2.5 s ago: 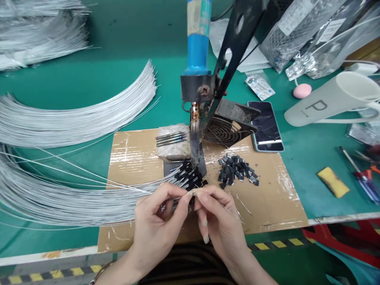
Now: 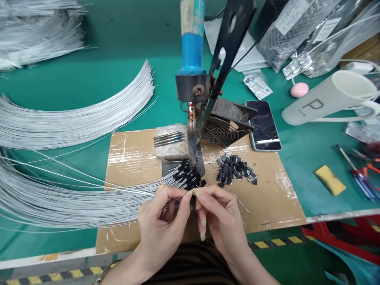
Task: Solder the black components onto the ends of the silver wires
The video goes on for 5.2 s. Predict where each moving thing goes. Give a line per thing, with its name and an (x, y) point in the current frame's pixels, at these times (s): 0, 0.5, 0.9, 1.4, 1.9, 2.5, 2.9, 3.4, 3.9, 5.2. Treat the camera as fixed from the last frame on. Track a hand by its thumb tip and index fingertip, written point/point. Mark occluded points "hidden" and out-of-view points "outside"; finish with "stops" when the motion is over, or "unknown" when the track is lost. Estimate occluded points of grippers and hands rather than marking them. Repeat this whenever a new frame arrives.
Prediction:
thin solder wire: (236, 198) (236, 197) (265, 209) (242, 219) (252, 208) (232, 201) (228, 198) (225, 201) (223, 203) (225, 199)
small bunch of silver wires: (99, 180) (99, 180) (106, 181) (105, 179) (105, 179) (107, 176) (108, 175) (108, 173) (107, 169) (110, 162)
small black and metal connector: hidden hidden (221, 185) (219, 182) (221, 186) (198, 188) (195, 189) (194, 186) (191, 177) (191, 168)
left hand: (186, 196)/(187, 201) (186, 194)/(187, 198) (185, 191)/(186, 191) (186, 193)/(187, 195) (185, 191)/(187, 193) (186, 191)/(188, 196) (188, 191)/(190, 198) (187, 188)/(190, 194) (187, 180)/(189, 186) (186, 170)/(187, 174)
right hand: (199, 193)/(195, 198) (212, 192)/(197, 193) (247, 189)/(235, 189) (224, 186)/(223, 182) (224, 187)/(223, 183) (201, 186)/(200, 187) (199, 187)/(197, 189) (219, 187)/(201, 178) (218, 188)/(217, 202) (209, 179)/(215, 191)

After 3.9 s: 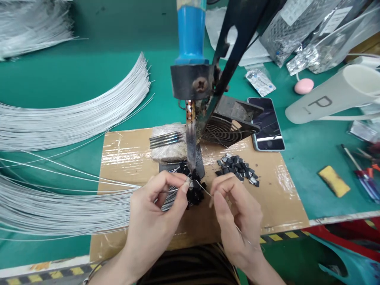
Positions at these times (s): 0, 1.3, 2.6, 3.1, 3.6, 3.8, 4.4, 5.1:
small black and metal connector: (190, 182) (190, 173) stops
left hand: (185, 185)/(188, 192) (184, 174)/(185, 179) stops
right hand: (219, 193)/(218, 208) (210, 185)/(216, 199) (208, 186)/(214, 199) stops

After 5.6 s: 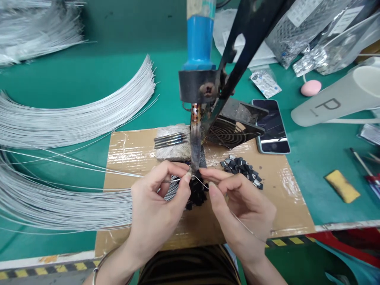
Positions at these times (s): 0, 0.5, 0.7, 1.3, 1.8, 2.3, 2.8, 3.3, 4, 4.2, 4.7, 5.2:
thin solder wire: (230, 211) (230, 211) (229, 211) (229, 215) (228, 215) (227, 216) (228, 216) (227, 216) (228, 217) (241, 212) (290, 196) (284, 192)
small bunch of silver wires: (102, 169) (102, 169) (102, 169) (103, 167) (102, 169) (102, 168) (102, 168) (102, 168) (101, 170) (97, 176) (70, 204) hidden
small black and metal connector: (194, 175) (194, 175) (194, 176) (193, 176) (194, 176) (193, 177) (194, 176) (194, 177) (193, 178) (186, 182) hidden hidden
left hand: (188, 175)/(190, 180) (188, 176)/(190, 182) (187, 176)/(190, 181) (187, 176)/(190, 182) (186, 178)/(189, 183) (188, 176)/(191, 182) (187, 177)/(190, 182) (188, 178)/(191, 183) (187, 178)/(191, 184) (179, 186)/(184, 189) (167, 187)/(172, 182) (127, 121)/(128, 122)
right hand: (209, 187)/(215, 200) (209, 188)/(215, 200) (208, 189)/(214, 201) (207, 190)/(212, 199) (207, 191)/(210, 200) (206, 190)/(209, 198) (206, 191)/(210, 199) (205, 190)/(209, 198) (205, 191)/(208, 199) (219, 188)/(223, 194) (311, 185)/(278, 178) (297, 180)/(268, 178)

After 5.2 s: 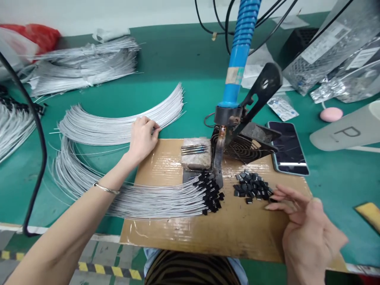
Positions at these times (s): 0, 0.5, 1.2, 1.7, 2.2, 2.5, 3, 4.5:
thin solder wire: (303, 211) (296, 206) (263, 224) (235, 238) (238, 233) (239, 236) hidden (243, 223)
small bunch of silver wires: hidden (123, 126) (124, 179) (128, 179) (127, 179) (128, 176) (130, 175) (137, 177)
left hand: (159, 130)/(159, 131) (146, 121)/(145, 122) (158, 207)/(155, 219) (184, 207)/(181, 221) (190, 209)/(186, 222) (202, 215)/(207, 221) (203, 202)/(199, 213) (205, 202)/(203, 212)
right hand: (315, 199)/(285, 195) (306, 195)/(282, 196) (223, 221)/(217, 225) (204, 218)/(210, 232) (208, 212)/(214, 227) (214, 214)/(214, 225) (259, 199)/(222, 203) (214, 206)/(209, 204)

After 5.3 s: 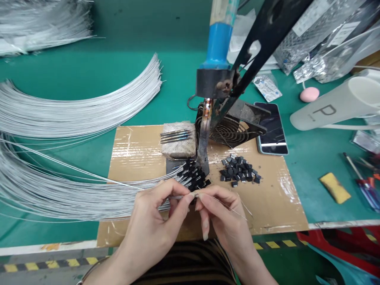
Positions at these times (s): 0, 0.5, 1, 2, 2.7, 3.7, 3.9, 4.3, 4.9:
thin solder wire: (235, 199) (238, 199) (238, 200) (231, 212) (231, 208) (239, 199) (251, 207) (271, 220) (270, 212)
left hand: (190, 193)/(191, 205) (189, 192)/(190, 205) (190, 193)/(190, 203) (188, 191)/(188, 198) (189, 195)/(191, 202) (191, 195)/(192, 200) (189, 193)/(189, 194) (188, 190)/(190, 194) (186, 190)/(186, 195)
right hand: (202, 196)/(197, 200) (202, 194)/(195, 200) (202, 194)/(198, 200) (201, 194)/(197, 192) (200, 195)/(199, 198) (203, 193)/(199, 197) (222, 192)/(207, 191) (237, 185)/(236, 181) (236, 186)/(236, 185)

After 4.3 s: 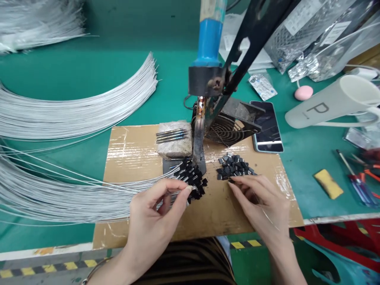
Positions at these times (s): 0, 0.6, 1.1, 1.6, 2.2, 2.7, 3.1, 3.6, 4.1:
thin solder wire: (267, 217) (266, 209) (245, 204) (235, 205) (234, 206) (233, 209) (232, 211) (227, 203) (227, 199)
small bunch of silver wires: (96, 180) (96, 181) (97, 181) (100, 181) (100, 180) (100, 178) (101, 174) (105, 168) (106, 165)
small black and metal connector: (230, 181) (230, 182) (210, 184) (196, 191) (196, 191) (195, 189) (194, 182) (193, 171) (193, 166)
left hand: (185, 189)/(186, 193) (183, 190)/(183, 194) (185, 190)/(187, 195) (190, 194)/(189, 200) (189, 193)/(189, 199) (190, 188)/(191, 195) (189, 182)/(188, 188) (190, 174)/(189, 180) (191, 167)/(189, 172)
right hand: (234, 183)/(232, 180) (232, 184)/(233, 183) (209, 185)/(210, 187) (198, 187)/(199, 190) (198, 187)/(199, 190) (222, 185)/(202, 177) (222, 188)/(222, 206) (209, 186)/(214, 198) (209, 179)/(216, 191)

